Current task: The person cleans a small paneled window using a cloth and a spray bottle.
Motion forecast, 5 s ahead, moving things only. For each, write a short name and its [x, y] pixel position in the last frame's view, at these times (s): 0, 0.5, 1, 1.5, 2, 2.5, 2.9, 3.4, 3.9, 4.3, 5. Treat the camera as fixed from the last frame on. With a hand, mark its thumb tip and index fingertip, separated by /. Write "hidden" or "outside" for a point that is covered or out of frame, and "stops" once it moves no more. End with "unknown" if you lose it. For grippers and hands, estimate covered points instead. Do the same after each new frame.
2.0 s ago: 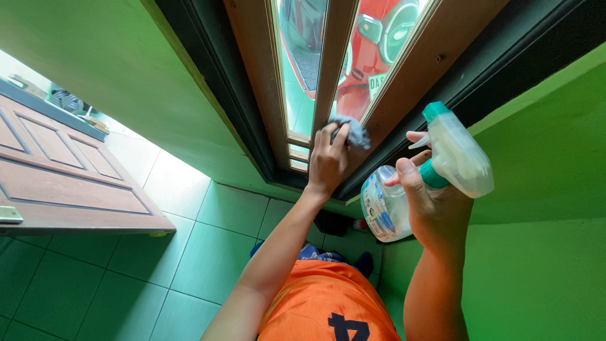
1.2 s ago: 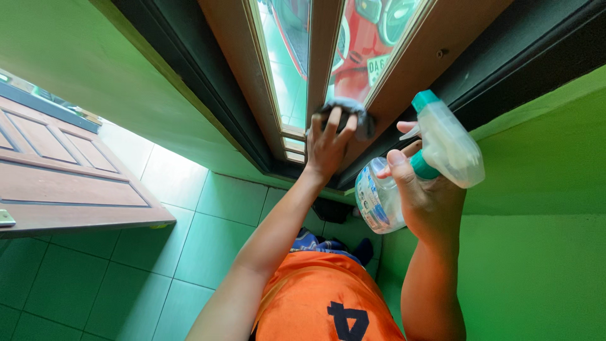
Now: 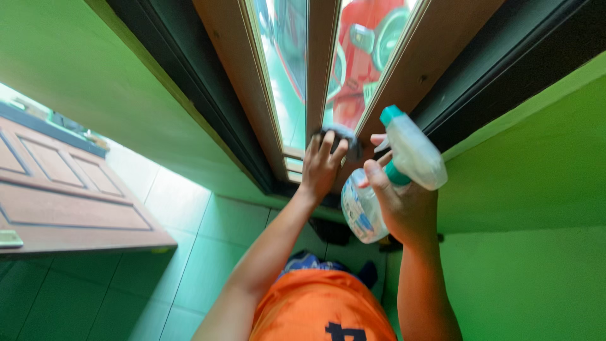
gray cloth: [342, 138] [371, 63] [339, 140] [367, 82] [341, 148] [370, 77] [332, 145] [250, 181] [182, 224] [195, 214] [224, 204]
clear spray bottle with teal nozzle: [395, 175] [397, 176] [397, 178] [414, 178] [403, 190] [414, 194] [384, 191] [284, 196] [183, 234] [203, 226] [291, 219]
left hand: [339, 154]/[344, 143] [357, 84]/[360, 58] [335, 151]/[338, 141] [359, 109]/[362, 88] [337, 161]/[342, 149] [367, 108]/[368, 82] [329, 157]/[334, 147] [236, 179]/[234, 168] [165, 221]/[171, 210] [181, 209]/[186, 201] [207, 198]/[214, 194]
right hand: [368, 165]/[380, 139] [373, 165]/[387, 134] [371, 169]/[383, 136] [388, 166]/[398, 142] [375, 182]/[386, 151] [383, 184]/[394, 154] [359, 184]/[367, 153] [259, 197]/[257, 175] [160, 248]/[157, 227] [179, 238]/[174, 216] [267, 222]/[265, 196]

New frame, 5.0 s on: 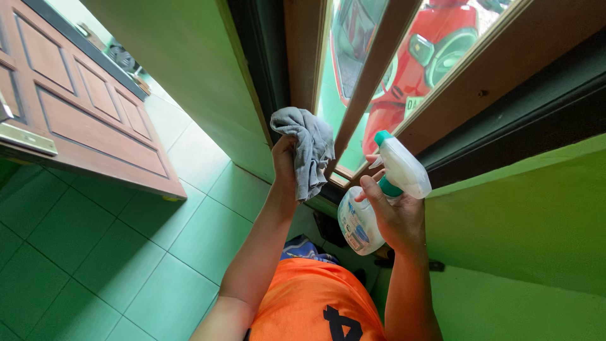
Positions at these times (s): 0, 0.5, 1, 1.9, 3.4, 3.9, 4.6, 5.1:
gray cloth: [308, 147] [351, 172] [391, 165] [376, 194] [408, 134] [557, 50] [477, 128] [542, 51]
clear spray bottle with teal nozzle: [387, 188] [452, 202] [471, 226] [429, 238] [527, 167] [480, 194] [484, 211] [493, 223]
left hand: [295, 134]/[305, 133] [340, 155]/[348, 152] [388, 154]/[381, 147] [374, 183]/[369, 172] [410, 123]/[398, 115] outside [462, 130]/[476, 113] outside
right hand: [364, 179]/[371, 154] [432, 189]/[444, 172] [452, 210]/[468, 193] [412, 225]/[425, 204] [501, 148]/[502, 142] [457, 179]/[469, 168] [459, 194]/[493, 168] [465, 205]/[504, 176]

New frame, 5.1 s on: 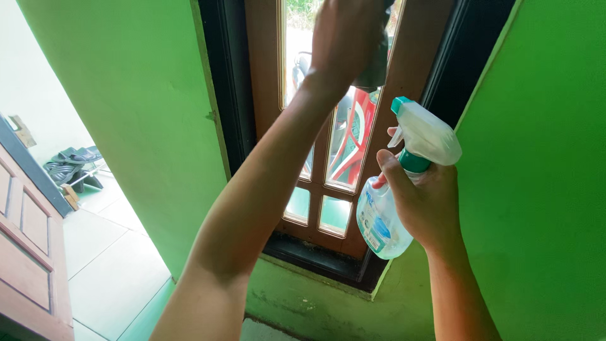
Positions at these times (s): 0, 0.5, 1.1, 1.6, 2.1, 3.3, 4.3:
gray cloth: [376, 64] [365, 149] [396, 66] [355, 187] [375, 111] hidden [399, 65]
clear spray bottle with teal nozzle: [411, 165] [403, 176] [417, 190] [417, 202] [416, 203] [415, 204] [417, 193]
left hand: [376, 14]/[376, 3] [354, 162]/[357, 138] [382, 25]/[382, 14] [347, 180]/[347, 162] [360, 90]/[360, 83] unknown
right hand: [381, 156]/[395, 125] [376, 167]/[389, 137] [387, 183]/[400, 150] [388, 194]/[398, 163] [386, 195]/[396, 164] [387, 199]/[399, 169] [385, 184]/[396, 151]

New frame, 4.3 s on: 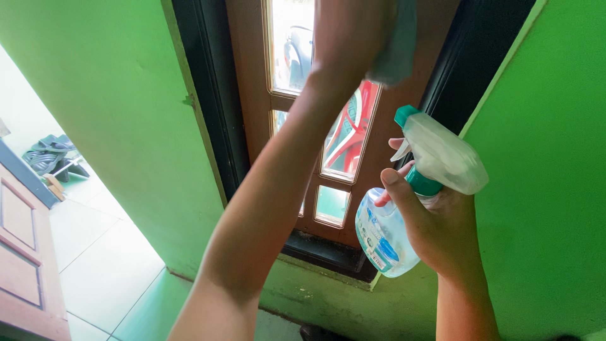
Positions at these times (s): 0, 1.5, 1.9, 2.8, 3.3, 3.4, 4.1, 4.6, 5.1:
gray cloth: [400, 45] hidden [352, 170] [359, 167] [383, 95] [379, 95] [370, 132] [359, 171] [379, 127]
clear spray bottle with teal nozzle: [421, 184] [417, 193] [420, 201] [419, 202] [420, 205] [418, 204] [423, 203] [427, 210] [431, 213]
right hand: [387, 175]/[399, 138] [383, 187]/[390, 159] [389, 193]/[396, 161] [389, 193]/[398, 162] [388, 197]/[401, 161] [389, 196]/[402, 161] [390, 196]/[402, 168] [395, 201]/[405, 169] [401, 205]/[418, 170]

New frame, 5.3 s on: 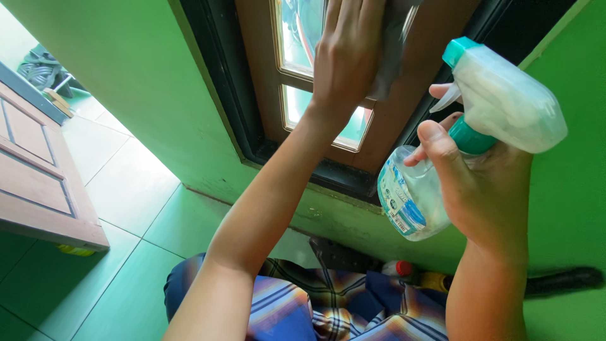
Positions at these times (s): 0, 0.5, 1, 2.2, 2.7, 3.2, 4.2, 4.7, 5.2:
gray cloth: [394, 45] [366, 88] [413, 44] [395, 36] outside outside outside [376, 83] [409, 28]
clear spray bottle with teal nozzle: [468, 137] [471, 144] [459, 150] [433, 114] [452, 120] [451, 117] [445, 112] [451, 129] [467, 134]
left hand: [383, 32]/outside [353, 80]/[356, 42] [389, 1]/outside [380, 56]/[394, 11] outside outside outside [365, 72]/[374, 49] outside
right hand: [428, 125]/[452, 82] [430, 132]/[452, 87] [419, 136]/[443, 91] [395, 102]/[413, 60] [412, 109]/[433, 65] [413, 103]/[433, 63] [403, 101]/[418, 65] [410, 115]/[436, 69] [425, 126]/[437, 90]

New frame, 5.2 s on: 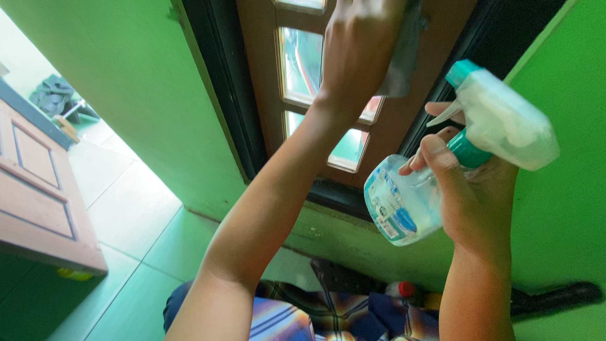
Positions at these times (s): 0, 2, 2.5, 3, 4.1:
gray cloth: [405, 52] hidden [367, 109] hidden [383, 129]
clear spray bottle with teal nozzle: [465, 152] [451, 163] [453, 179] [455, 182] [432, 184]
right hand: [425, 145]/[435, 110] [413, 157]/[424, 122] [415, 167]/[427, 134] [417, 171]/[429, 137] [401, 173]/[417, 136]

